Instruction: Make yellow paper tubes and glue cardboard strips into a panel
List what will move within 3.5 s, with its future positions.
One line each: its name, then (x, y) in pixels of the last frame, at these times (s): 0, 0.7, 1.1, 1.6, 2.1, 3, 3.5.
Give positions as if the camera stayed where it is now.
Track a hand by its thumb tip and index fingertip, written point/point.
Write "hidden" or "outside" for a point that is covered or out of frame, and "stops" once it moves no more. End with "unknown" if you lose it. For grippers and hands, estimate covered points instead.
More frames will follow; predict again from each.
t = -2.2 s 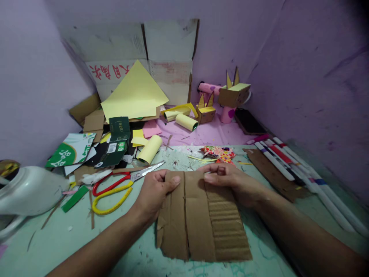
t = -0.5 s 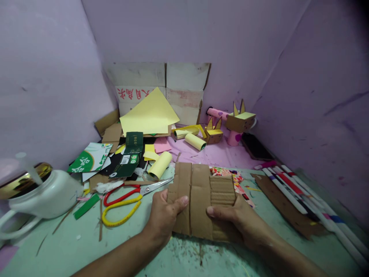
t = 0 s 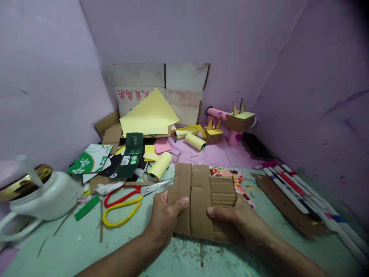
small brown cardboard piece with white-green back: (202, 203) (201, 203) (201, 203) (201, 203) (202, 203) (199, 234) (199, 222)
left hand: (194, 198)/(189, 190) (193, 198)/(190, 190) (193, 199)/(190, 189) (193, 198)/(189, 189) (193, 199)/(189, 189) (181, 192)/(175, 178) (177, 180)/(175, 176)
right hand: (209, 211)/(202, 192) (208, 210)/(203, 190) (208, 211)/(201, 190) (208, 211)/(203, 190) (208, 212)/(202, 191) (213, 213)/(202, 214) (220, 204)/(209, 198)

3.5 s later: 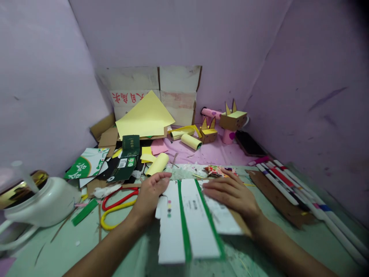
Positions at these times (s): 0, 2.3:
small brown cardboard piece with white-green back: (196, 219) (129, 176)
left hand: (173, 179)/(171, 176) (98, 175)/(108, 170)
right hand: (215, 200)/(205, 195) (162, 128)/(164, 135)

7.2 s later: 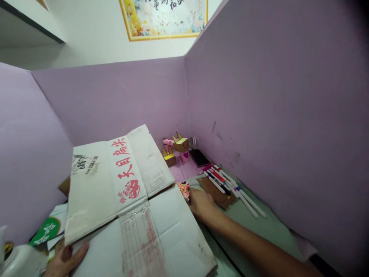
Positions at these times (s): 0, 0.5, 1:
large white flattened cardboard box with red print: (130, 209) (134, 214) (138, 217)
colorful floral patterned paper: (184, 190) (184, 175) (193, 171)
right hand: (183, 201)/(190, 196) (190, 184)/(195, 181) (195, 177)/(200, 175)

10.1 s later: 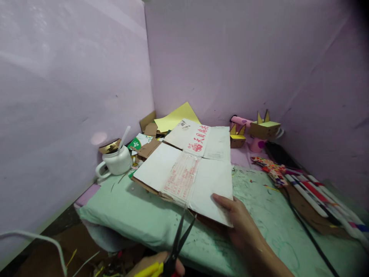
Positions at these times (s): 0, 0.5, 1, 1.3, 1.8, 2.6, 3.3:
large white flattened cardboard box with red print: (190, 158) (192, 159) (193, 160) (194, 160) (195, 158) (206, 155) (196, 153)
scissors with red and yellow handles: hidden (180, 245) (183, 237) (177, 238) (174, 232) (178, 224) (177, 228)
right hand: (210, 194)/(208, 188) (211, 194)/(205, 191) (217, 189)/(214, 189) (217, 197)/(212, 199) (216, 191)/(211, 202) (206, 179)/(209, 189) (207, 203)/(203, 197)

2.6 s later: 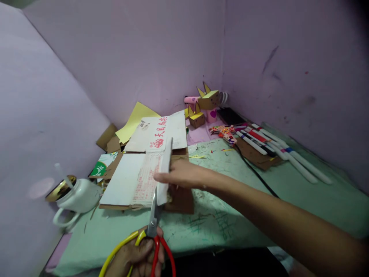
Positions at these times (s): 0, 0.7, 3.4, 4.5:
large white flattened cardboard box with red print: (150, 156) (148, 156) (148, 164) (149, 165)
left hand: (155, 239)/(161, 236) (162, 233)/(165, 233) (156, 241)/(159, 245) (165, 237)/(156, 247)
right hand: (155, 180)/(164, 187) (166, 200)/(168, 194) (171, 186)/(173, 181) (172, 190)/(172, 182)

